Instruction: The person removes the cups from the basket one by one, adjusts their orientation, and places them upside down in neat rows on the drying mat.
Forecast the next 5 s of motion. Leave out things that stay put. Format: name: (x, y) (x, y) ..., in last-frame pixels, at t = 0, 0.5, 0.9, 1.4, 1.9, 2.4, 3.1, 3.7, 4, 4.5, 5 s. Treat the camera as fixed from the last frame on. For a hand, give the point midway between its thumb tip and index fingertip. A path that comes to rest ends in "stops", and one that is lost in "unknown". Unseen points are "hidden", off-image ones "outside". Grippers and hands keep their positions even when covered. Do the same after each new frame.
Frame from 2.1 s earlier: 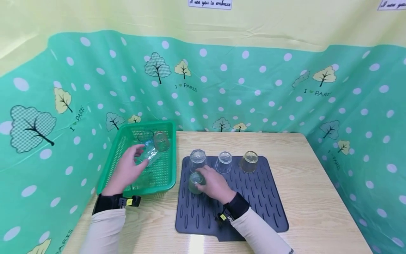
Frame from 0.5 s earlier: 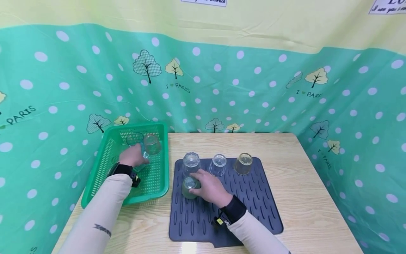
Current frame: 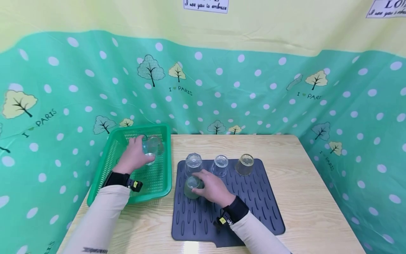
clear glass tumbler: (150, 147) (159, 152) (174, 160) (195, 167) (210, 176) (219, 189) stops
green tinted glass: (139, 190) (139, 190) (139, 190) (139, 190) (139, 190) (139, 190) (139, 190) (139, 190) (145, 184) (147, 183) (150, 178)
left hand: (145, 147) (156, 152) (169, 158) (188, 170) (193, 171) (184, 168) (173, 169) (140, 180) (141, 183) (142, 185) (143, 171)
right hand: (189, 184) (192, 180) (201, 168) (206, 166) (214, 170) (212, 186) (215, 184) (224, 175) (226, 176) (227, 177) (233, 177)

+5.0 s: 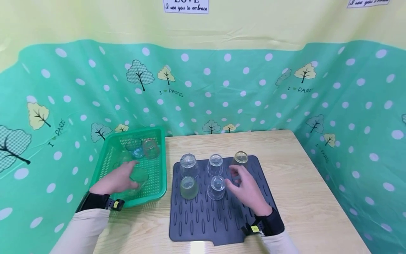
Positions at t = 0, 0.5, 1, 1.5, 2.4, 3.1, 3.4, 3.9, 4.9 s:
green tinted glass: (137, 179) (161, 169) (212, 185) (244, 187) stops
pink tinted glass: (151, 149) (151, 149) (151, 149) (151, 149) (151, 149) (151, 149) (151, 149) (152, 150) (150, 161)
left hand: (136, 174) (160, 168) (205, 190) (184, 181) (182, 191) (146, 143) (149, 141) (148, 148) (147, 158)
right hand: (225, 174) (215, 174) (224, 177) (243, 184) (246, 187) stops

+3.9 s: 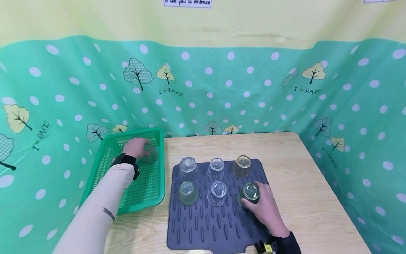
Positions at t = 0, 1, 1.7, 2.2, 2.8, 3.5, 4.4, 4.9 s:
pink tinted glass: (150, 154) (146, 166) (144, 166) (151, 170) (172, 199) (180, 224) stops
left hand: (146, 150) (145, 161) (142, 159) (149, 167) (173, 196) (172, 195) (149, 160) (131, 145)
right hand: (249, 192) (250, 193) (257, 190) (232, 187) (192, 197) (181, 225) stops

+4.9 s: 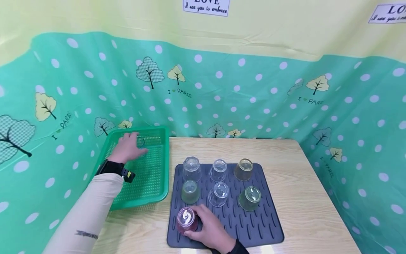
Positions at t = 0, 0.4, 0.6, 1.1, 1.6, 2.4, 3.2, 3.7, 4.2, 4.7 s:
blue tinted glass: (139, 143) (139, 143) (141, 144) (141, 145) (141, 151) (144, 169) (181, 189) (195, 207) (216, 211) (220, 217)
left hand: (139, 141) (136, 141) (136, 140) (139, 143) (140, 147) (146, 164) (174, 184) (185, 207) (180, 198) (165, 185)
right hand: (182, 223) (183, 223) (183, 223) (183, 222) (183, 223) (192, 219) (207, 192) (207, 200) (223, 205) (214, 216)

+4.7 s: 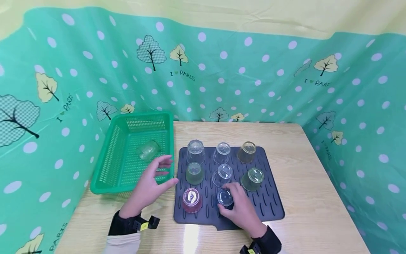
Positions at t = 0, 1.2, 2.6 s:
blue tinted glass: (225, 198) (227, 200) (231, 205)
pale green clear glass: (148, 150) (148, 150) (159, 134)
left hand: (171, 168) (147, 138) (148, 137)
right hand: (219, 198) (222, 197) (237, 186)

